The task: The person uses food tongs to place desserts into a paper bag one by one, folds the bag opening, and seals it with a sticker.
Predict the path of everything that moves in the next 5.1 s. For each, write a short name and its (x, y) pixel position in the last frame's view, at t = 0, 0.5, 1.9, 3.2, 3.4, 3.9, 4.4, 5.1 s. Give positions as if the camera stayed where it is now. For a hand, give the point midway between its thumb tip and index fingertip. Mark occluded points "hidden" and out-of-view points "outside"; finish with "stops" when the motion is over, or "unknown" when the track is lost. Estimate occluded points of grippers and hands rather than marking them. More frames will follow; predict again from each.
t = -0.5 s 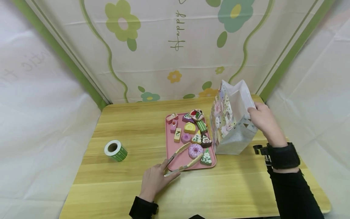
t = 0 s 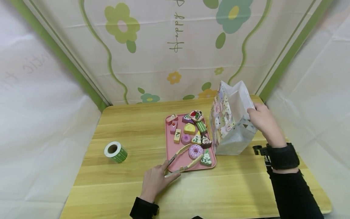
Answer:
food tongs with cream tips: (182, 162) (182, 162) (181, 161) (177, 161) (176, 159) (175, 158) (175, 155) (176, 151)
purple sprinkled donut: (196, 151) (196, 151) (195, 152) (192, 148) (192, 146) (190, 144) (190, 141) (191, 136)
left hand: (174, 172) (174, 172) (174, 173) (171, 170) (170, 168) (169, 167) (168, 163) (168, 160)

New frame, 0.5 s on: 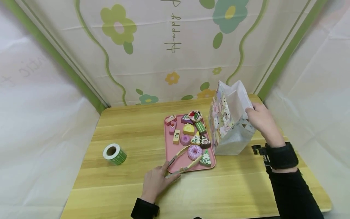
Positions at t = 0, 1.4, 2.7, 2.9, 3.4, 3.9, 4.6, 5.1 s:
food tongs with cream tips: (182, 163) (181, 162) (176, 162) (176, 160) (175, 159) (174, 156) (175, 152) (179, 141)
purple sprinkled donut: (195, 152) (195, 152) (192, 148) (191, 147) (189, 145) (189, 142) (189, 137) (194, 123)
left hand: (174, 174) (174, 174) (170, 171) (170, 169) (168, 168) (167, 165) (168, 161) (170, 150)

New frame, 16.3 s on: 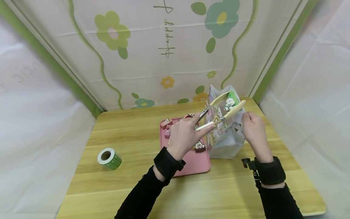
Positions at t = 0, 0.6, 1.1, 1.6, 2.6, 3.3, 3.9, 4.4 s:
food tongs with cream tips: (217, 113) (216, 113) (188, 125) (165, 136) (164, 154) (165, 159) (165, 157) (164, 156)
left hand: (206, 125) (204, 126) (183, 142) (161, 149) (159, 162) stops

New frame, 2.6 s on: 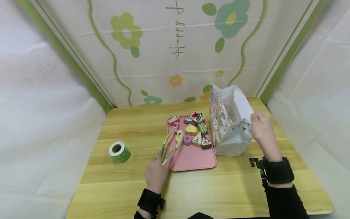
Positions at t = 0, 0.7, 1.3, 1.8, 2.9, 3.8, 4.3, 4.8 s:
food tongs with cream tips: (170, 148) (172, 153) (171, 152) (171, 151) (171, 147) (173, 139) (188, 125) (214, 111)
yellow rectangular cake: (179, 136) (179, 136) (179, 135) (178, 134) (178, 131) (183, 119) (202, 103) (232, 90)
left hand: (166, 156) (167, 160) (167, 159) (167, 158) (166, 157) (169, 150) (183, 136) (207, 123)

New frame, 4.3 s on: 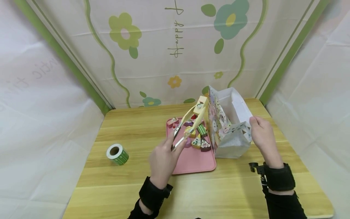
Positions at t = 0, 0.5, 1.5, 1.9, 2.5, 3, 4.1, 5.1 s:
food tongs with cream tips: (186, 127) (213, 113) (214, 114) (213, 114) (177, 120) (172, 140) (175, 151) (176, 150)
yellow rectangular cake: (201, 105) (231, 92) (229, 106) hidden hidden hidden hidden hidden
left hand: (181, 139) (206, 125) (207, 124) (205, 124) (173, 129) (167, 150) (170, 158) (172, 157)

